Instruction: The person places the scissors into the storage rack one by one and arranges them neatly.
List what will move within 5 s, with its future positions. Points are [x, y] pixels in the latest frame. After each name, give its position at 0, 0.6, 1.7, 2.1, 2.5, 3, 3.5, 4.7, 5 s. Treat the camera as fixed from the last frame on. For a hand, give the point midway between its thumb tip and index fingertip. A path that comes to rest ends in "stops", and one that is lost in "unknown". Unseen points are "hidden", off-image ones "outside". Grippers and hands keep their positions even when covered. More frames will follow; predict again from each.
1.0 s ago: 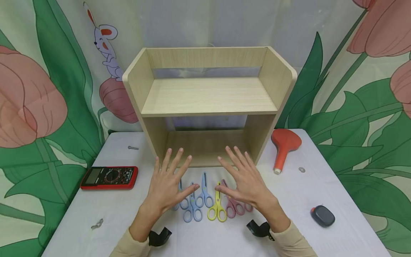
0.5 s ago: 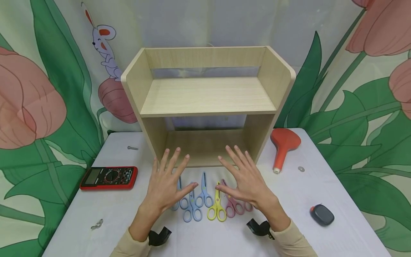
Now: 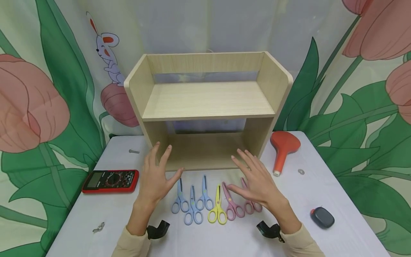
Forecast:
pink scissors: [250, 200] [250, 200] [249, 197] [242, 185] [215, 150] [180, 112] [159, 107] [155, 107] [155, 107]
left hand: [178, 159] [152, 142] [155, 146] stops
right hand: [232, 174] [252, 192] [253, 205] [244, 196] [218, 163] [182, 120] [160, 116] [183, 122] [205, 143]

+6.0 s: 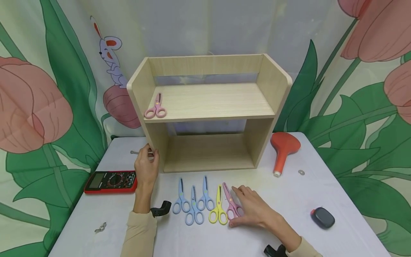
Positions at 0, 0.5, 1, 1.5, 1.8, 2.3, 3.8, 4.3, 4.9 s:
pink scissors: [231, 202] [231, 198] [226, 183] [211, 155] [200, 130] [185, 107] [177, 107] stops
right hand: [232, 207] [237, 207] [231, 195] [216, 169] [204, 142] [188, 117] [201, 134] [212, 174] [216, 209]

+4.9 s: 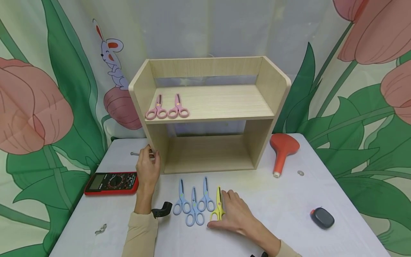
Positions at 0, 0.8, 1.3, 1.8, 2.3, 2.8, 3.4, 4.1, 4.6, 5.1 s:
yellow scissors: [218, 206] [221, 197] [217, 173] [209, 138] [202, 108] [199, 107] stops
right hand: [217, 209] [225, 206] [219, 185] [211, 151] [204, 119] [199, 113] [198, 112] [210, 146] [207, 183] [211, 199]

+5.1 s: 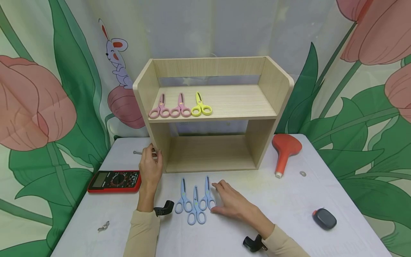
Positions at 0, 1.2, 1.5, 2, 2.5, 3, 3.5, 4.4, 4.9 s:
light blue scissors: [207, 195] [210, 190] [209, 184] [213, 161] [222, 117] [223, 103] [221, 104] stops
right hand: [213, 198] [214, 200] [212, 195] [216, 174] [225, 128] [225, 110] [222, 110] [217, 146] [203, 183]

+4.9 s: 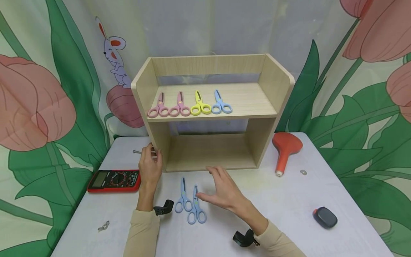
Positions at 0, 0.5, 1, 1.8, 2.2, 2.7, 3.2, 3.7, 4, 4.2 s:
light blue scissors: [196, 206] [196, 206] [196, 203] [200, 198] [202, 194] [206, 176] [219, 133] [239, 97] stops
right hand: [203, 182] [194, 206] [194, 209] [204, 208] [205, 203] [209, 189] [223, 146] [242, 107] stops

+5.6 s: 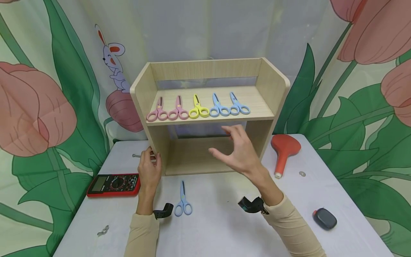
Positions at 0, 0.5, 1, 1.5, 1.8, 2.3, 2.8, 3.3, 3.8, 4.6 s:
light blue scissors: [183, 199] [183, 199] [183, 199] [184, 199] [186, 199] [190, 189] [205, 167] [241, 135] [262, 115] hidden
right hand: [219, 140] [197, 176] [187, 202] [191, 206] [195, 205] [199, 196] [215, 176] [250, 148] [270, 124] unknown

